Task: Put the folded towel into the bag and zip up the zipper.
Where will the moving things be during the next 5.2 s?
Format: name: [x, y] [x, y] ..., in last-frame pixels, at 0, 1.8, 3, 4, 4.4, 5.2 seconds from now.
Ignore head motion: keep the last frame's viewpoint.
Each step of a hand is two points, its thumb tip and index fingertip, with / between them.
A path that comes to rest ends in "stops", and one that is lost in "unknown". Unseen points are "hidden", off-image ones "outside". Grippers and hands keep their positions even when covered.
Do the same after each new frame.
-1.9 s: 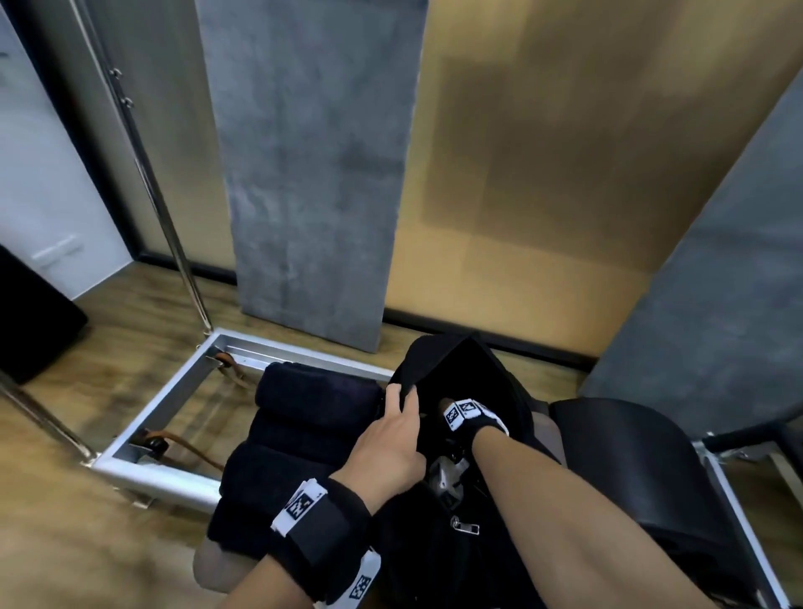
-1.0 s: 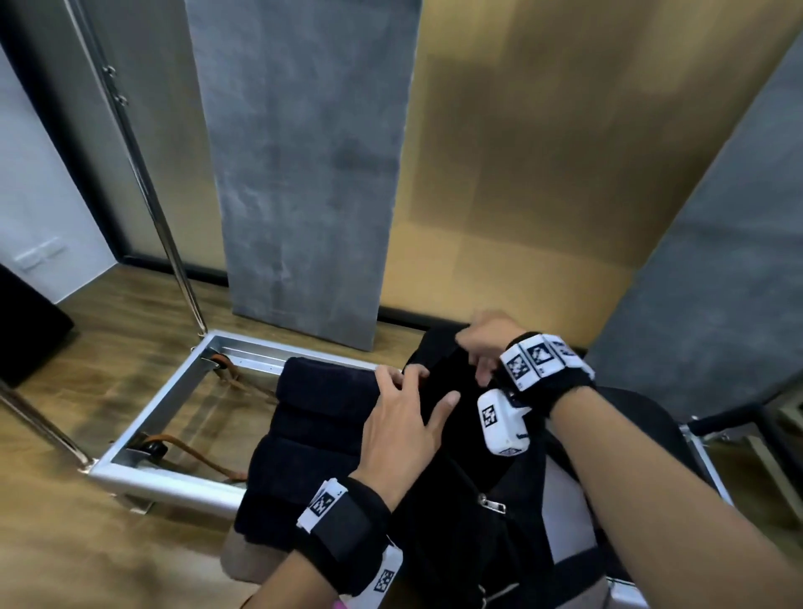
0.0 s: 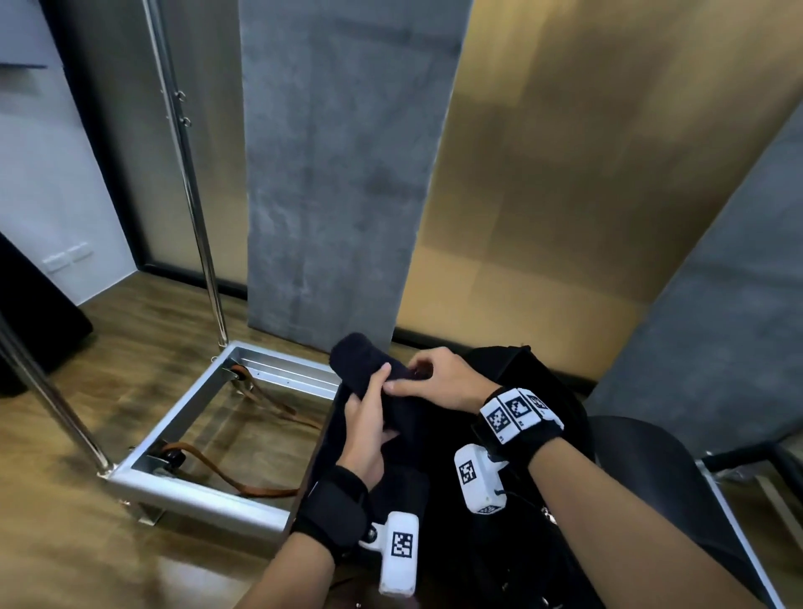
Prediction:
black zippered bag: [517, 477] [535, 482] [536, 494] [516, 485] [516, 485] [524, 497]
rolled navy towel: [383, 483] [383, 483] [383, 483] [354, 491] [375, 446] [530, 422]
left hand: [391, 365]/[394, 374] [476, 430]/[493, 375] [505, 427]/[507, 389] [359, 478]/[362, 505] [382, 414]/[386, 418] [498, 448]/[499, 402]
right hand: [390, 383]/[409, 382] [536, 434]/[538, 430] [516, 387]/[522, 400] [368, 512]/[387, 483] [377, 435]/[394, 426] [521, 393]/[532, 419]

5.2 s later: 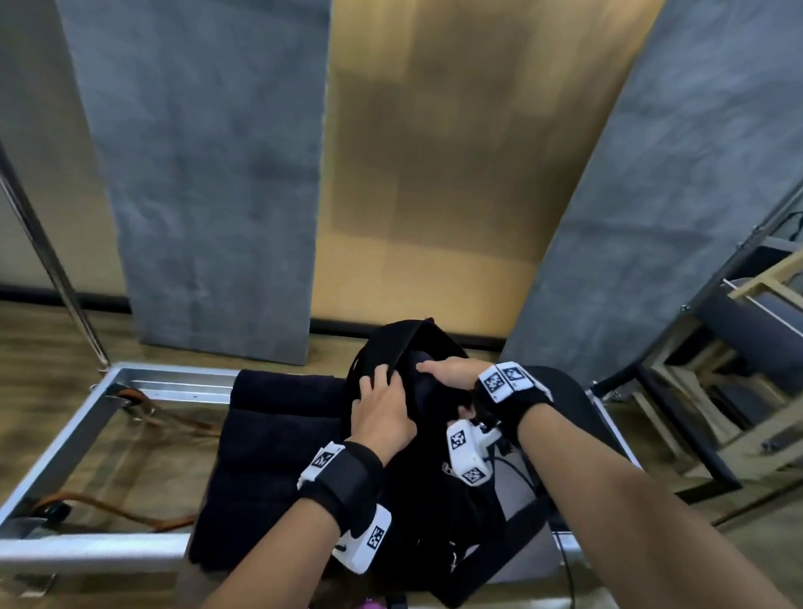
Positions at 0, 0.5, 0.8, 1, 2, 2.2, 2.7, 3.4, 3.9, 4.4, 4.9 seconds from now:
black zippered bag: [424, 458] [427, 449] [430, 443] [430, 437] [442, 449] [439, 447] [444, 440] [441, 441] [445, 442] [394, 454] [394, 454]
left hand: [399, 418]/[398, 373] [382, 422]/[398, 363] [391, 419]/[404, 360] [395, 415]/[409, 359] [402, 425]/[427, 365] [404, 427]/[428, 368] [404, 416]/[416, 353] [398, 424]/[403, 353] [408, 428]/[412, 377] [298, 436]/[305, 438] [279, 449]/[288, 460]
right hand: [417, 361]/[431, 383] [448, 358]/[453, 373] [443, 376]/[441, 383] [446, 375]/[445, 376] [459, 371]/[459, 364] [446, 375]/[451, 370] [451, 374]/[457, 356] [445, 392]/[456, 372] [441, 385]/[451, 384] [344, 384]/[341, 390] [286, 459]/[300, 431]

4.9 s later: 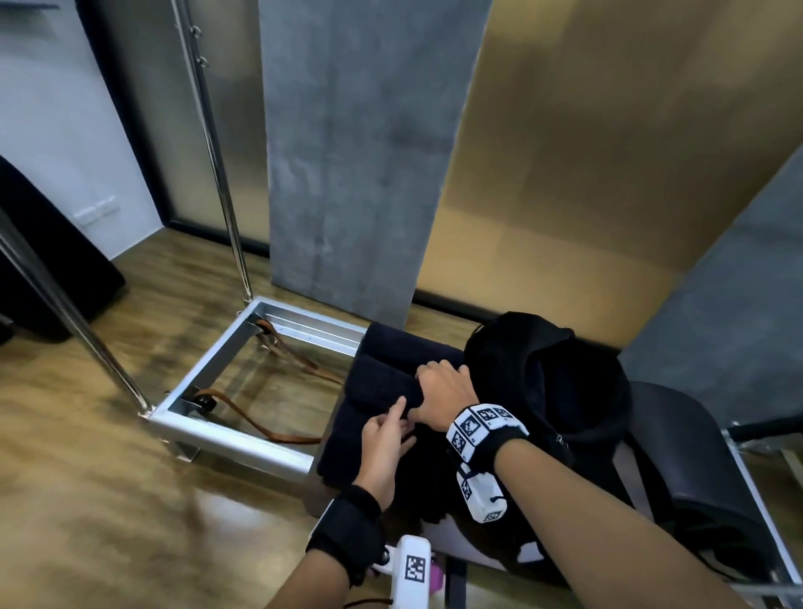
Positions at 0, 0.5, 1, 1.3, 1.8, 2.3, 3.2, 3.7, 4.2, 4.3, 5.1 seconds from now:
black zippered bag: [542, 421] [542, 421] [596, 468] [608, 455] [611, 457] [600, 458] [550, 443] [550, 443] [550, 443] [550, 443] [612, 461]
rolled navy towel: [399, 389] [456, 346] [567, 349] [524, 373] [542, 393] [537, 397] hidden hidden hidden hidden hidden
rolled navy towel: [412, 350] [412, 350] [412, 350] [412, 350] [412, 350] [412, 350] [398, 353] [392, 348] [499, 318] [540, 324] [551, 407]
left hand: [403, 400]/[407, 412] [475, 339]/[487, 341] [587, 443]/[542, 417] [566, 416]/[559, 426] [560, 419]/[555, 424] [571, 444]/[558, 444] [397, 391]/[391, 389] [406, 335]/[409, 347] [524, 303]/[500, 292] [576, 313]/[546, 297] [563, 421]/[547, 412]
right hand: [407, 410]/[421, 389] [504, 347]/[484, 350] [601, 376]/[582, 353] [567, 417]/[543, 388] [585, 450]/[579, 452] [569, 430]/[566, 414] [421, 381]/[428, 349] [406, 373]/[422, 370] [535, 361]/[508, 340] [575, 373]/[552, 358] [610, 453]/[581, 448]

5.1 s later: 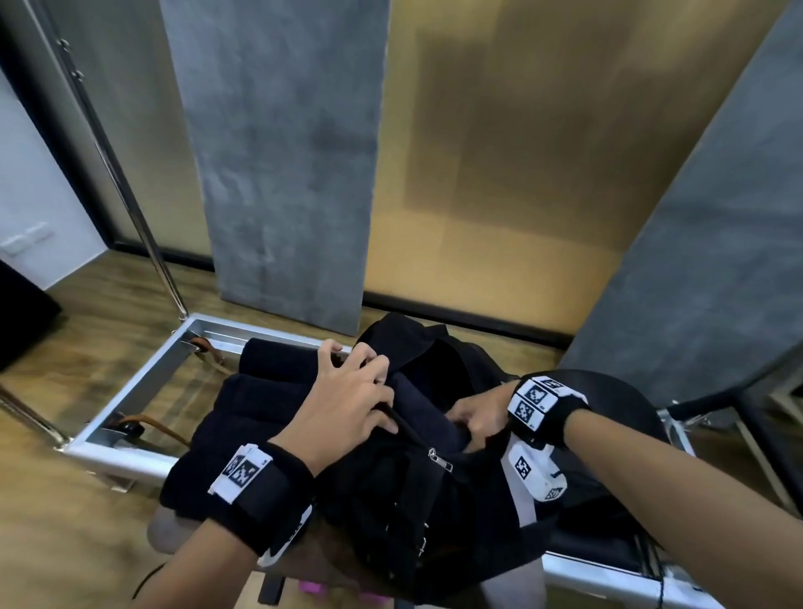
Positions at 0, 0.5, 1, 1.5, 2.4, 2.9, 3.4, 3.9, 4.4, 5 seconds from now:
black zippered bag: [427, 465] [423, 470] [384, 474] [296, 458] [296, 458] [414, 471] [430, 448] [428, 442] [417, 438] [391, 422]
rolled navy towel: [198, 487] [198, 487] [198, 487] [242, 506] [250, 412] [481, 383] [415, 358] hidden hidden hidden
left hand: [398, 424]/[383, 416] [401, 425]/[390, 421] [398, 427]/[400, 380] [214, 451]/[210, 498] [242, 370]/[266, 373] [420, 378]/[422, 375] [386, 375]/[406, 320] [374, 375]/[398, 323] [395, 363]/[406, 333] [229, 453]/[230, 482]
right hand: [470, 451]/[447, 448] [450, 459]/[444, 454] [407, 368]/[428, 372] [241, 457]/[251, 452] [239, 388]/[250, 382] [485, 361]/[468, 345] [413, 340]/[414, 324] [388, 359]/[403, 347] [421, 308]/[422, 327] [241, 455]/[261, 424]

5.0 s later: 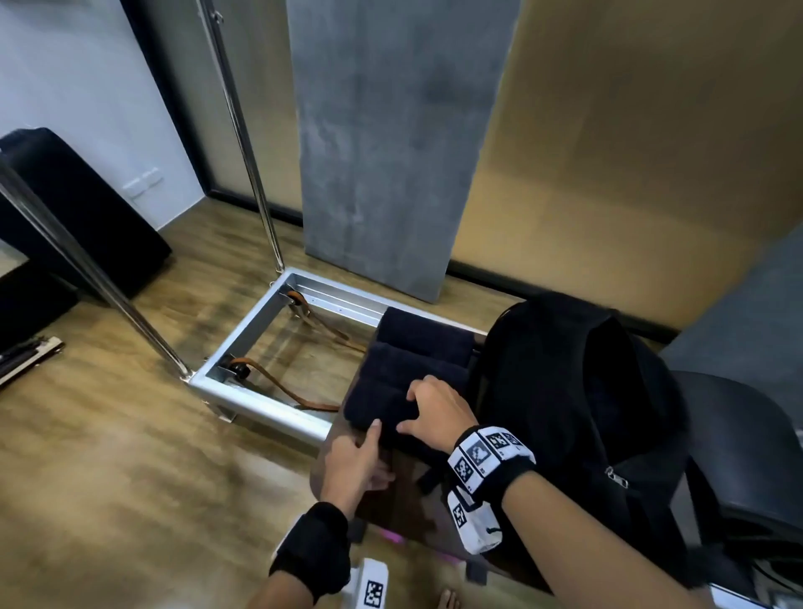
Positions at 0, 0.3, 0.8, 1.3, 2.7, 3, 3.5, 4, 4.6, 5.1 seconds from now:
black zippered bag: [583, 421] [583, 421] [583, 421] [583, 421] [607, 448] [621, 452] [580, 422] [580, 422] [580, 422] [633, 482]
rolled navy towel: [391, 412] [383, 419] [420, 343] [678, 358] [580, 366] hidden hidden hidden hidden hidden
rolled navy towel: [414, 370] [414, 370] [414, 370] [414, 370] [414, 370] [414, 370] [408, 376] [393, 387] [520, 292] [648, 340]
left hand: [379, 422]/[376, 449] [391, 415]/[390, 431] [438, 318]/[435, 316] [644, 276]/[644, 315] [564, 385]/[594, 322] [601, 342]/[597, 323] [389, 380]/[398, 396] [400, 384]/[380, 397] [531, 266]/[565, 284] [590, 388]/[562, 380]
right hand: [398, 429]/[411, 399] [389, 442]/[407, 422] [417, 356]/[441, 303] [705, 318]/[696, 273] [587, 363]/[590, 328] [630, 310]/[625, 319] [422, 371]/[434, 354] [390, 401]/[418, 407] [553, 296]/[528, 329] [657, 363]/[640, 339]

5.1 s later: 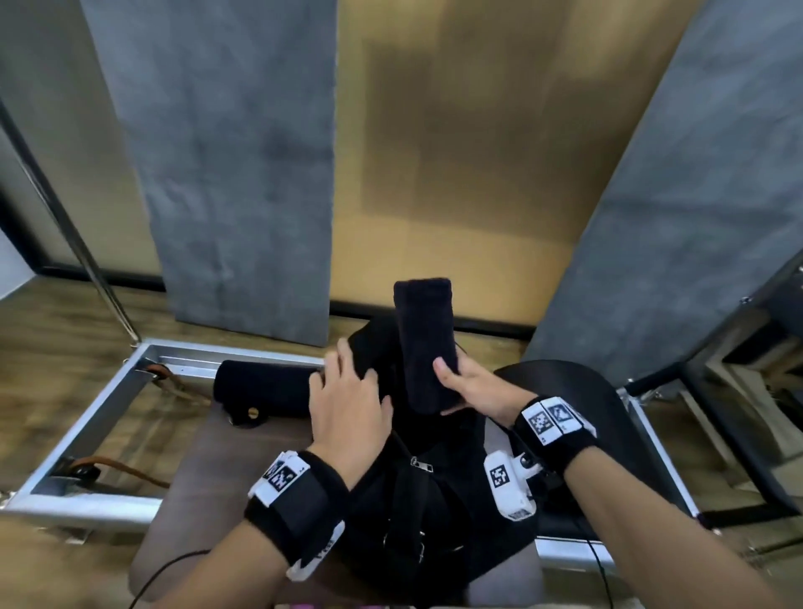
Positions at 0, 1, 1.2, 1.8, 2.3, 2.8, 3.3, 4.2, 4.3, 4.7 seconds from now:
black zippered bag: [433, 471] [422, 465] [427, 459] [411, 433] [411, 433] [411, 433] [411, 433] [406, 435] [405, 437] [421, 453]
rolled navy towel: [427, 344] [423, 375] [414, 366] hidden hidden hidden hidden hidden hidden hidden
rolled navy towel: [266, 389] [266, 389] [266, 389] [267, 388] [264, 393] [268, 355] [420, 300] [401, 351] hidden hidden
left hand: [388, 397]/[369, 395] [381, 419]/[386, 361] [392, 408]/[390, 361] [254, 404]/[263, 408] [246, 406]/[251, 415] [241, 343]/[261, 346] [401, 294]/[412, 311] [380, 369]/[397, 315] [379, 371]/[398, 317] [397, 378]/[410, 324]
right hand: [430, 361]/[423, 345] [413, 432]/[445, 408] [419, 392]/[445, 387] [276, 371]/[280, 366] [257, 403]/[276, 410] [244, 343]/[270, 345] [424, 296]/[434, 258] [390, 354]/[398, 322] [388, 358]/[393, 326] [421, 348]/[423, 349]

